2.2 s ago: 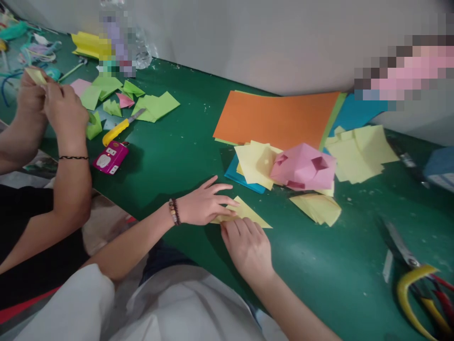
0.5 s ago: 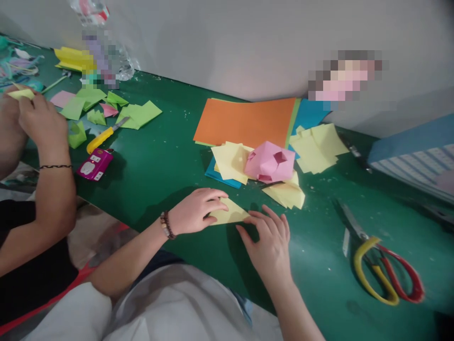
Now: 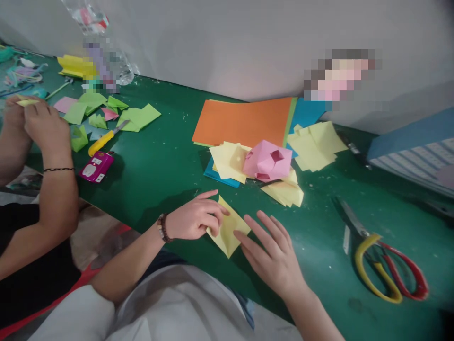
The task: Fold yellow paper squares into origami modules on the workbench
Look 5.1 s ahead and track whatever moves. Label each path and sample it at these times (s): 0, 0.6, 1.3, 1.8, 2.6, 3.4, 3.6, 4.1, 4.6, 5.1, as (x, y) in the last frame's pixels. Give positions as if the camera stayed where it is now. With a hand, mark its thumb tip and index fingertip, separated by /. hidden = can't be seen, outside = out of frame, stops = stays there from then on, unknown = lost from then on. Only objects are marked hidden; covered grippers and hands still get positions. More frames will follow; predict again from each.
yellow origami paper square: (228, 228) (222, 218) (225, 216) (226, 216) (225, 216) (221, 213) (223, 216) stops
left hand: (208, 218)/(213, 236) (215, 232)/(207, 232) (212, 215)/(225, 212) (214, 215)/(225, 213) (219, 222)/(224, 213) (213, 222)/(223, 214) (213, 223)/(223, 214) (213, 221)/(223, 215) (218, 219)/(224, 216) (209, 221)/(224, 213)
right hand: (247, 240)/(236, 234) (238, 224)/(235, 221) (239, 218)/(231, 215) (239, 218)/(231, 214) (239, 219)/(232, 214) (226, 223)/(229, 227) (240, 224)/(241, 229) (257, 228)/(257, 233) (239, 221)/(238, 218) (238, 222)/(238, 218)

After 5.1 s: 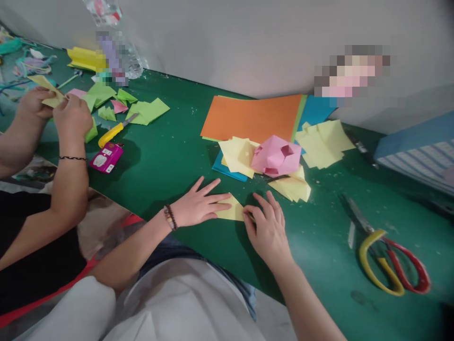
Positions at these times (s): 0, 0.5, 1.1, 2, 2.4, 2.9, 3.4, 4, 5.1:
yellow origami paper square: (231, 209) (230, 207) (229, 207) (228, 207) (228, 206) (230, 206) (232, 211) (225, 229) (229, 223)
left hand: (216, 213)/(231, 206) (241, 252)/(242, 226) (222, 241)/(220, 214) (226, 249)/(222, 215) (214, 245)/(216, 215) (217, 246)/(219, 221) (221, 210)/(235, 192) (207, 223)/(217, 232) (218, 224)/(221, 216)
right hand: (245, 214)/(246, 211) (245, 217)/(245, 213) (245, 216)/(246, 213) (245, 216)/(246, 213) (248, 219)/(245, 211) (241, 240)/(242, 217) (248, 228)/(248, 226) (246, 239)/(235, 228) (243, 227)/(243, 222)

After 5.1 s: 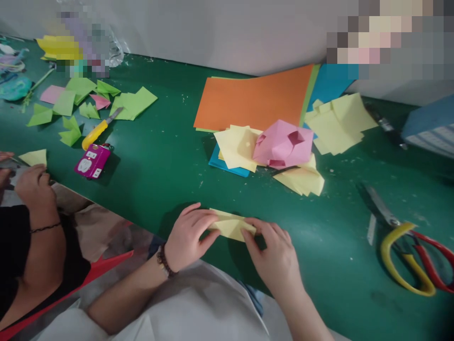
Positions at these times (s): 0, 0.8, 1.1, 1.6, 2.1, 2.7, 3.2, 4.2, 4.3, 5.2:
left hand: (217, 229)/(221, 219) (216, 219)/(221, 218) (216, 219)/(221, 217) (216, 219)/(222, 216) (218, 227)/(221, 217) (218, 228)/(220, 217) (217, 228)/(220, 218) (201, 225)/(211, 219) (198, 224)/(206, 218) (221, 241)/(230, 223)
right hand: (246, 229)/(246, 223) (244, 223)/(242, 222) (244, 223)/(241, 222) (245, 223)/(241, 221) (251, 235)/(247, 224) (229, 269)/(227, 246) (260, 253)/(259, 242) (240, 227)/(236, 217) (240, 226)/(236, 216) (250, 245)/(256, 226)

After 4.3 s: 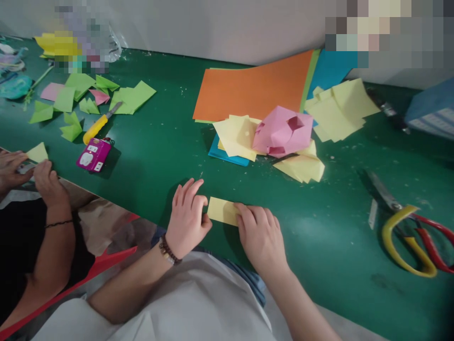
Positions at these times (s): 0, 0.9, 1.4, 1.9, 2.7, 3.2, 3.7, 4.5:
yellow origami paper square: (226, 211) (235, 217) (237, 227) (229, 221) (227, 211) stops
left hand: (199, 213)/(207, 206) (222, 229)/(231, 211) (229, 222)/(240, 223) (204, 220)/(214, 227) (211, 212)/(227, 208) (212, 210)/(223, 205) stops
right hand: (241, 215)/(236, 205) (251, 232)/(257, 213) (254, 242)/(246, 238) (256, 236)/(241, 234) (241, 208)/(238, 208) (240, 207)/(237, 205) stops

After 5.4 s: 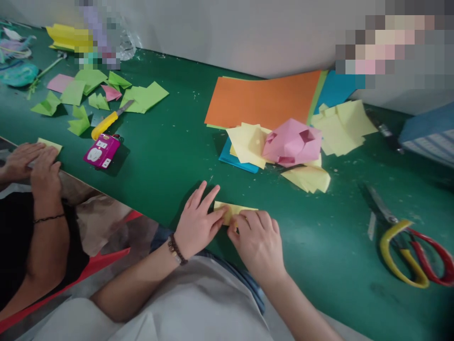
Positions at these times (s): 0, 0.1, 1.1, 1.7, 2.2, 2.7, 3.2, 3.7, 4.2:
yellow origami paper square: (233, 212) (234, 215) (236, 212) (235, 213) (235, 216) (229, 224) (240, 215) (231, 216) (233, 201)
left hand: (222, 218)/(228, 209) (222, 218)/(229, 209) (217, 216)/(233, 207) (223, 217)/(229, 209) (221, 217)/(231, 206) (224, 226)/(232, 206) (225, 215)/(231, 218) (214, 220)/(224, 217) (217, 230)/(232, 217)
right hand: (235, 220)/(236, 225) (243, 222)/(244, 226) (226, 222)/(228, 230) (239, 222)/(241, 229) (261, 224)/(263, 219) (248, 222)/(249, 217) (253, 230)/(253, 232) (251, 234)/(240, 231) (242, 217)/(240, 217)

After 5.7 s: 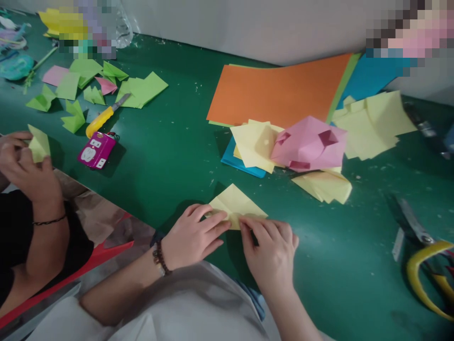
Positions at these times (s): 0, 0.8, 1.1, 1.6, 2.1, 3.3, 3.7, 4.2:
yellow origami paper square: (235, 206) (239, 208) (239, 210) (238, 210) (244, 214) (242, 208) stops
left hand: (223, 239)/(230, 224) (216, 223)/(242, 206) (216, 222)/(239, 208) (221, 228)/(236, 213) (218, 229)/(228, 235) (225, 253)/(239, 234) (226, 254)/(238, 237) (229, 258)/(238, 237)
right hand: (243, 222)/(242, 220) (233, 227)/(238, 238) (217, 240)/(223, 248) (247, 250)/(246, 253) (278, 228)/(261, 217) (250, 222)/(251, 224) stops

